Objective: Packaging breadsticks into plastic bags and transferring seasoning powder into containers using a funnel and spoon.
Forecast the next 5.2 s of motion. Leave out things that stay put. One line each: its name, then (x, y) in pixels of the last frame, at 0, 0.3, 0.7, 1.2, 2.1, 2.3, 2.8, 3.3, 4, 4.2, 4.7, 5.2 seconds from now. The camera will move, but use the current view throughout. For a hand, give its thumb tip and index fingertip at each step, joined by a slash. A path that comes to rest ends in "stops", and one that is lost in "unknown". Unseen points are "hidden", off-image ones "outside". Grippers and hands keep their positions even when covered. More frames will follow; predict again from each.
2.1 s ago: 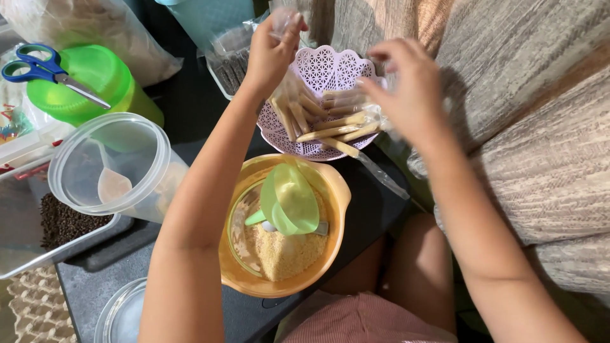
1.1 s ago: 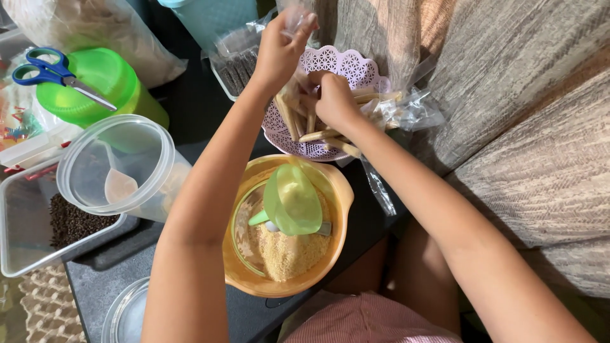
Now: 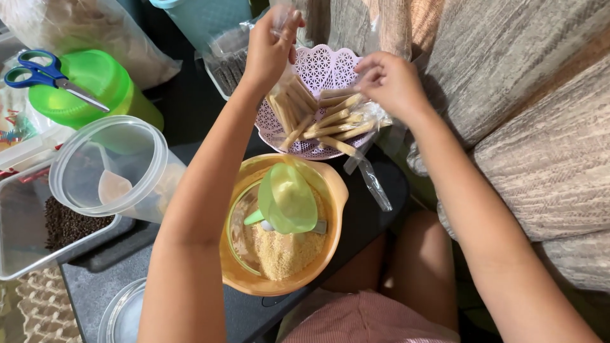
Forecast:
bunch of stick-shaped packets in clear plastic: (290, 99) (289, 99) (289, 98) (288, 101) (288, 99) (286, 101) (284, 100) (285, 102) (285, 105) (285, 103) (285, 103) (278, 104)
left hand: (298, 15)/(302, 27) (298, 15)/(299, 29) (300, 16)/(303, 29) (291, 12)/(300, 30) (300, 16)/(302, 33) (300, 15)/(303, 33) (304, 26)/(287, 32) (322, 63)/(299, 39) (310, 71)/(301, 48) (311, 59)/(298, 39) (308, 48)/(296, 39) (299, 32)/(293, 31)
right hand: (363, 86)/(356, 75) (372, 86)/(368, 69) (338, 66)/(336, 48) (298, 89)/(299, 77) (316, 75)/(324, 38) (295, 91)/(289, 73) (319, 82)/(314, 78) (324, 77)/(310, 73) (329, 67)/(335, 80) (341, 70)/(345, 88) (310, 95)/(298, 81) (329, 69)/(329, 72)

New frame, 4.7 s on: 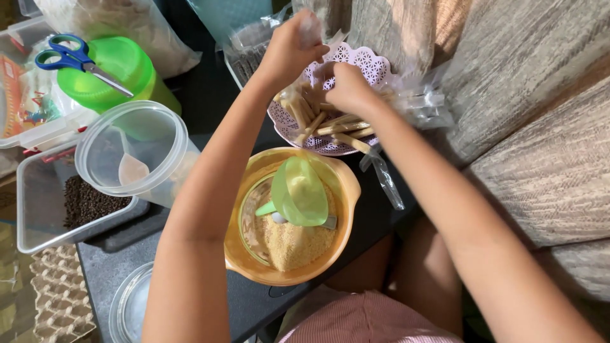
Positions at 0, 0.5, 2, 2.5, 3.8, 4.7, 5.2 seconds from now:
bunch of stick-shaped packets in clear plastic: (300, 101) (294, 101) (289, 98) (290, 99) (290, 97) (285, 101) (279, 99)
left hand: (327, 47)/(316, 37) (319, 31)/(313, 30) (328, 51)/(309, 29) (310, 17)/(305, 20) (308, 11)/(310, 14) (301, 8)/(307, 20) (301, 7)/(308, 19)
right hand: (325, 94)/(314, 80) (346, 69)/(346, 72) (329, 100)/(318, 99) (357, 156)/(351, 148) (319, 82)/(319, 79) (318, 114)/(292, 104) (274, 132)/(281, 128)

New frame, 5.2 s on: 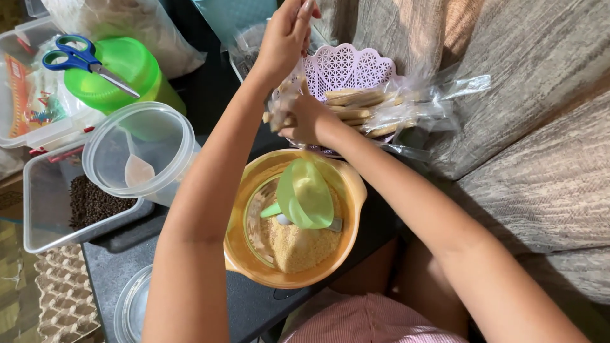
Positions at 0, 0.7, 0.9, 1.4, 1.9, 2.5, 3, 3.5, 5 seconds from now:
bunch of stick-shaped packets in clear plastic: (286, 99) (291, 104) (292, 103) (303, 109) (318, 124) (329, 122) (330, 122) (338, 113) (342, 114)
left hand: (310, 6)/(317, 19) (307, 5)/(314, 17) (308, 4)/(315, 17) (315, 6)/(324, 20) (354, 58)/(359, 42) (310, 140)/(297, 116) (290, 130)/(294, 118) (345, 144)/(347, 129) (353, 147)/(380, 121)
right hand: (281, 132)/(287, 129) (285, 153)/(278, 105) (284, 153)/(274, 114) (300, 129)/(303, 98) (315, 101)/(314, 101) (360, 133)/(354, 139) (358, 146)/(357, 142) (401, 141)/(396, 136) (372, 148)/(368, 140)

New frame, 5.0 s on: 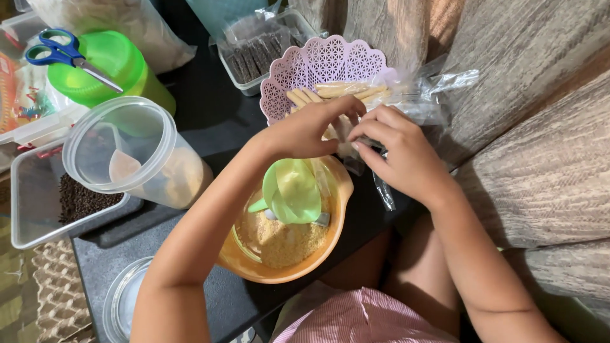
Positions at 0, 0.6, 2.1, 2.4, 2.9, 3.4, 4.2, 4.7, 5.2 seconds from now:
bunch of stick-shaped packets in clear plastic: (324, 111) (321, 120) stops
green plastic funnel: (290, 191) (290, 191) (280, 185) (280, 181) (269, 179) (316, 59) (307, 72) stops
small grey measuring spoon: (296, 217) (296, 217) (296, 217) (296, 217) (296, 217) (296, 217) (278, 217) (249, 200) (240, 197)
left hand: (336, 144)/(363, 117) (284, 238)/(295, 178) (257, 220)/(257, 198) (243, 209)/(245, 191) (228, 211)/(232, 196) (250, 222)/(238, 191) (255, 217)/(258, 204) stops
right hand: (355, 144)/(350, 136) (369, 148)/(362, 148) (299, 214)/(310, 212) (332, 196)/(331, 190) (307, 210)/(307, 164) (347, 72)/(337, 58) (316, 228)/(316, 217) (298, 205)/(293, 188) (290, 195)/(286, 184)

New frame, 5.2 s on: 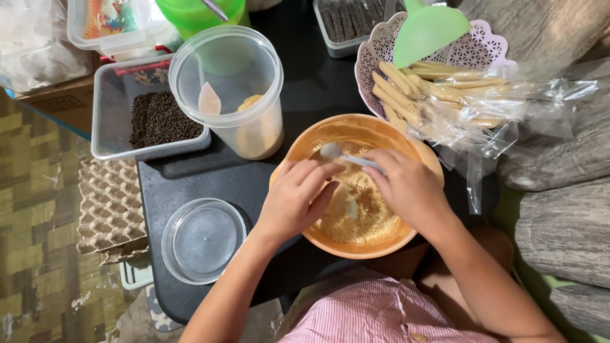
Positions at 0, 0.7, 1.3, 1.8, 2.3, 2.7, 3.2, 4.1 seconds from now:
small grey measuring spoon: (353, 159) (371, 169) (421, 216) (440, 224) (447, 284) (435, 294) (520, 340) (511, 159)
orange bowl with handles: (356, 186) (356, 186) (356, 186) (356, 186) (356, 186) (345, 187) (387, 131) outside
tall round clear plastic container: (234, 91) (227, 89) (158, 243) (236, 317) (263, 323) outside (178, 306) (368, 138)
left hand: (335, 182)/(341, 171) (256, 116)/(203, 107) (190, 299)/(53, 283) outside outside/(218, 332) outside (229, 318)/(123, 335) (331, 22)/outside
right hand: (367, 170)/(364, 157) (377, 199)/(373, 194) (393, 204)/(402, 198) (494, 181)/(465, 191) (421, 202)/(433, 214) (387, 213)/(388, 209) (452, 189)/(458, 186) (443, 73)/(450, 67)

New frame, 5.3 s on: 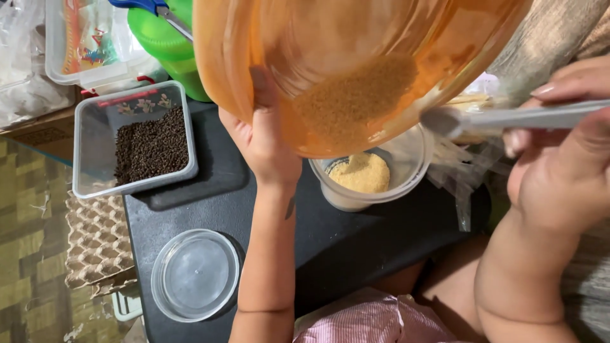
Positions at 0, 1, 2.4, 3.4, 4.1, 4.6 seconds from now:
small grey measuring spoon: (510, 118) (403, 124) hidden (433, 155) (438, 203) (442, 242)
orange bowl with handles: (348, 52) (385, 39) (470, 94) (266, 16) (370, 155) (298, 323)
left hand: (256, 68)/(252, 36) (292, 119)/(260, 31) (314, 98)/(321, 31) (175, 72)/(160, 43) (209, 187)/(221, 134) outside/(220, 315)
right hand: (609, 116)/(545, 101) (393, 139)/(385, 107) (452, 126)/(457, 137) (453, 158)/(452, 154) (567, 172)/(551, 133) (489, 280)/(495, 281)

